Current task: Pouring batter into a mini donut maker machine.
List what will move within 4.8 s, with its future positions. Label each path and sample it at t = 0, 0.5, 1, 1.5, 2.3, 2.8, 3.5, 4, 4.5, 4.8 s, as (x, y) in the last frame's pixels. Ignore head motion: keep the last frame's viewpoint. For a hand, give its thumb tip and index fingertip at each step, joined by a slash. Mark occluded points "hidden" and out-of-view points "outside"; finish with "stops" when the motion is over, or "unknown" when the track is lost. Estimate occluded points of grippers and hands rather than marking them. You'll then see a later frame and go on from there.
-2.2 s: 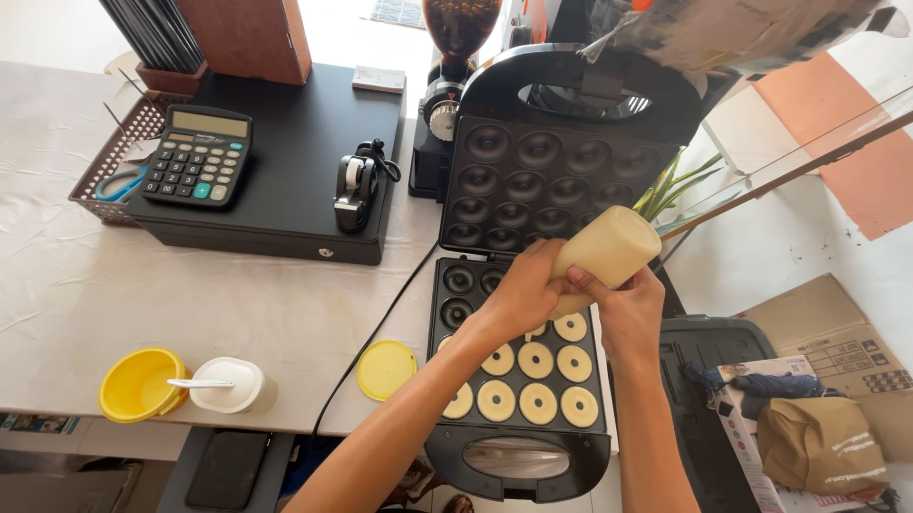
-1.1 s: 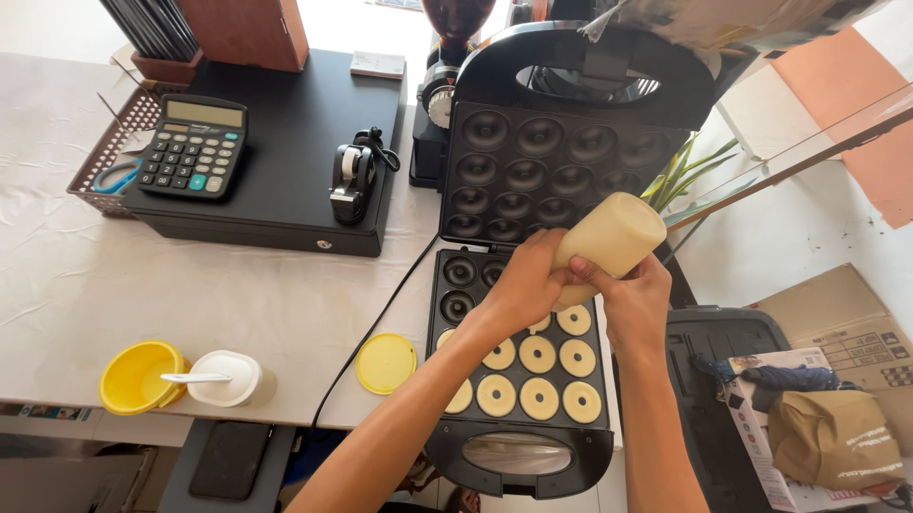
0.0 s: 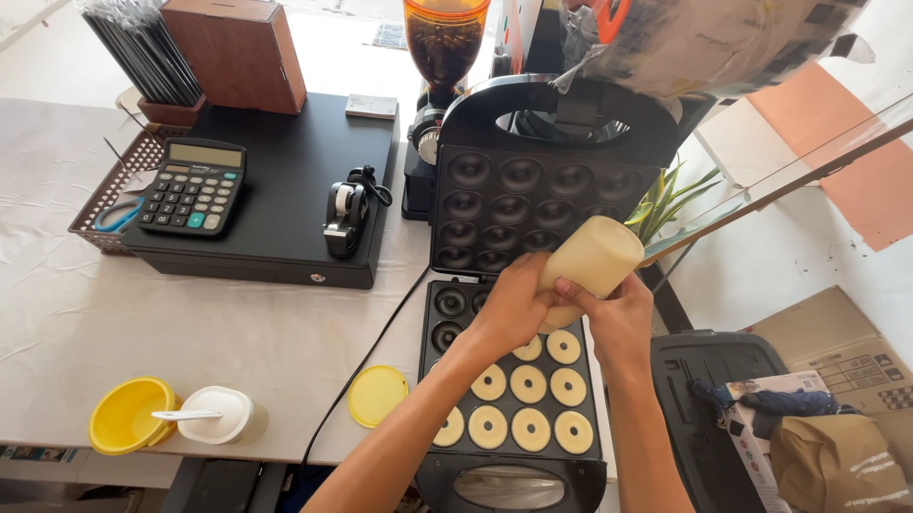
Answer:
squeeze bottle of pale yellow batter: (588, 266) (600, 271) (615, 268) (617, 265) (568, 265) (558, 265) (542, 261) (538, 263) (531, 249) (531, 255)
left hand: (564, 293)/(558, 267) (574, 297)/(568, 268) (588, 295)/(581, 268) (579, 294)/(579, 252) (555, 296)/(549, 259) (540, 295)/(528, 255) (525, 285)/(518, 252) (525, 286)/(518, 257) (516, 274)/(509, 243) (515, 280)/(510, 248)
right hand: (561, 283)/(581, 257) (571, 285)/(591, 260) (584, 283)/(604, 267) (583, 281)/(604, 263) (552, 290)/(565, 263) (539, 286)/(551, 265) (523, 279)/(540, 260) (518, 281)/(535, 261) (512, 269)/(529, 251) (513, 275)/(529, 254)

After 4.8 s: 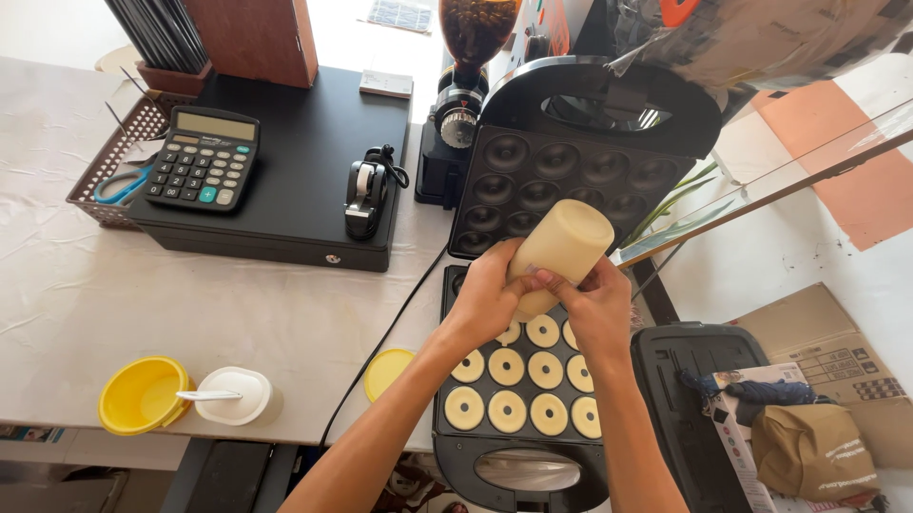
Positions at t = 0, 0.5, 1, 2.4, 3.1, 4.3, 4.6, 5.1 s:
squeeze bottle of pale yellow batter: (559, 252) (570, 252) (564, 252) (587, 269) (567, 263) (522, 251) (518, 255) (533, 261)
left hand: (543, 277)/(537, 244) (554, 277)/(545, 243) (552, 278)/(538, 244) (574, 297)/(559, 259) (549, 294)/(532, 248) (506, 273)/(494, 240) (492, 281)/(486, 244) (509, 282)/(505, 251)
right hand: (541, 272)/(556, 252) (551, 271)/(567, 252) (547, 273)/(561, 254) (566, 291)/(580, 267) (547, 288)/(562, 258) (504, 272)/(520, 249) (500, 279)/(515, 255) (515, 282)/(530, 261)

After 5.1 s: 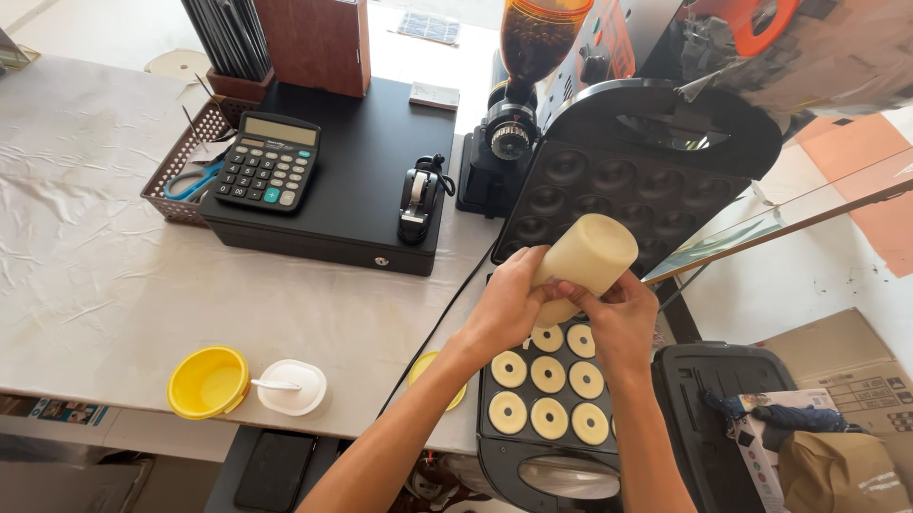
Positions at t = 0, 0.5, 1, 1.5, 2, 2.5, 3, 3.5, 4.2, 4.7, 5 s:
squeeze bottle of pale yellow batter: (583, 264) (567, 256) (576, 260) (576, 257) (567, 259) (598, 264) (604, 261) (576, 251) (583, 241) (567, 236) (577, 239)
left hand: (561, 282)/(557, 253) (540, 277)/(538, 244) (549, 279)/(548, 250) (555, 276)/(548, 247) (543, 281)/(538, 248) (571, 286)/(562, 245) (579, 285)/(570, 244) (557, 274)/(550, 230) (554, 258)/(557, 218) (534, 253)/(538, 211) (549, 256)/(547, 215)
right hand: (564, 283)/(579, 265) (549, 278)/(563, 258) (557, 282)/(572, 262) (556, 278)/(572, 259) (549, 281)/(562, 259) (574, 286)/(589, 265) (582, 283)/(596, 263) (558, 274)/(575, 250) (562, 259)/(581, 241) (545, 254)/(564, 235) (555, 258)/(575, 239)

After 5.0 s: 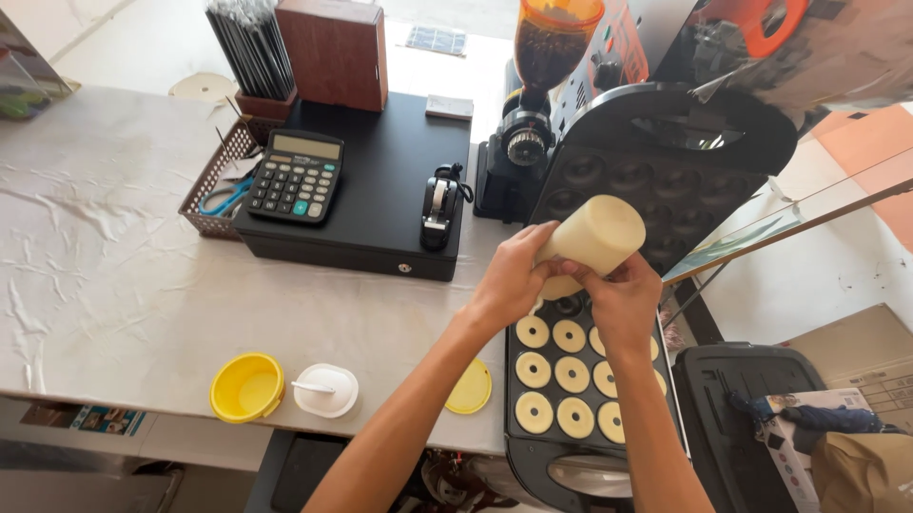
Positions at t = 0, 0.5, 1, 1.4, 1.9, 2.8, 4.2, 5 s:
squeeze bottle of pale yellow batter: (589, 244) (595, 241) (585, 237) (600, 249) (592, 242) (599, 246) (619, 245) (642, 255)
left hand: (563, 261)/(559, 222) (566, 257)/(567, 220) (551, 253)/(554, 217) (562, 265)/(569, 229) (562, 259)/(564, 223) (560, 263)/(567, 226) (587, 264)/(586, 223) (610, 270)/(609, 236)
right hand: (569, 262)/(587, 243) (576, 259)/(594, 242) (565, 255)/(583, 236) (581, 267)/(598, 249) (573, 260)/(591, 241) (580, 263)/(597, 247) (596, 264)/(612, 246) (620, 272)/(638, 254)

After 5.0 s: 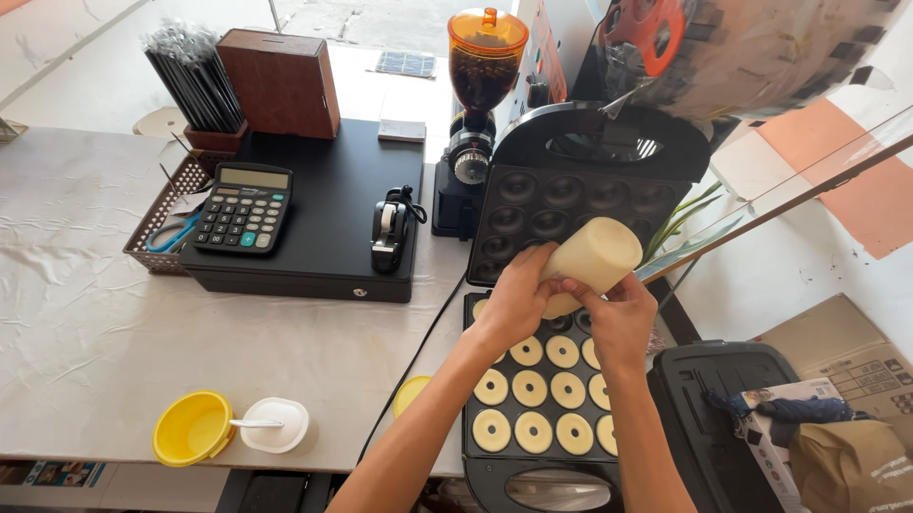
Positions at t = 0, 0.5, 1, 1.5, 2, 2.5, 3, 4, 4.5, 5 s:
squeeze bottle of pale yellow batter: (589, 262) (587, 260) (587, 259) (583, 260) (576, 257) (587, 260) (583, 259) (595, 265) (611, 266) (614, 267)
left hand: (559, 279)/(557, 245) (550, 276)/(555, 242) (552, 274)/(555, 242) (549, 275)/(556, 244) (546, 272)/(548, 241) (554, 277)/(559, 245) (554, 275)/(558, 245) (558, 279)/(564, 248) (579, 284)/(579, 248) (581, 286)/(585, 249)
right hand: (568, 280)/(586, 261) (565, 279)/(583, 260) (566, 278)/(584, 260) (565, 277)/(582, 260) (558, 275)/(575, 256) (569, 278)/(585, 261) (565, 277)/(581, 261) (575, 284)/(593, 264) (588, 286)/(605, 266) (590, 287)/(608, 267)

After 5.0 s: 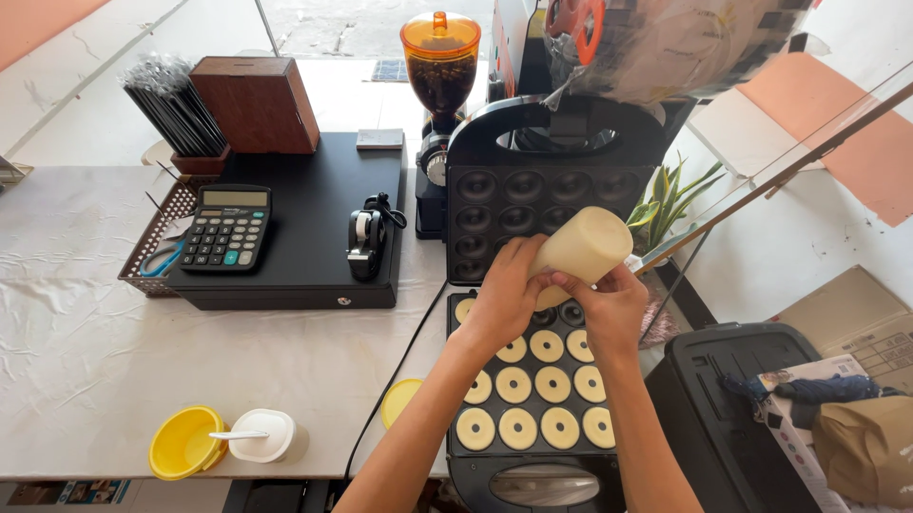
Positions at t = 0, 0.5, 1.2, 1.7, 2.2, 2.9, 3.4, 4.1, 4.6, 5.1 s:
squeeze bottle of pale yellow batter: (579, 254) (596, 257) (602, 257) (591, 254) (589, 256) (585, 251) (581, 253) (590, 253) (587, 253) (598, 260)
left hand: (546, 275)/(548, 238) (569, 276)/(565, 240) (570, 273)/(569, 239) (564, 268)/(563, 236) (562, 271)/(560, 240) (557, 268)/(556, 234) (556, 269)/(555, 237) (563, 267)/(562, 236) (560, 270)/(556, 238) (570, 273)/(568, 241)
right hand: (558, 276)/(575, 255) (581, 281)/(595, 252) (585, 275)/(600, 251) (575, 273)/(592, 250) (575, 274)/(589, 253) (571, 271)/(587, 248) (568, 272)/(583, 253) (577, 271)/(590, 251) (573, 275)/(587, 253) (583, 277)/(598, 259)

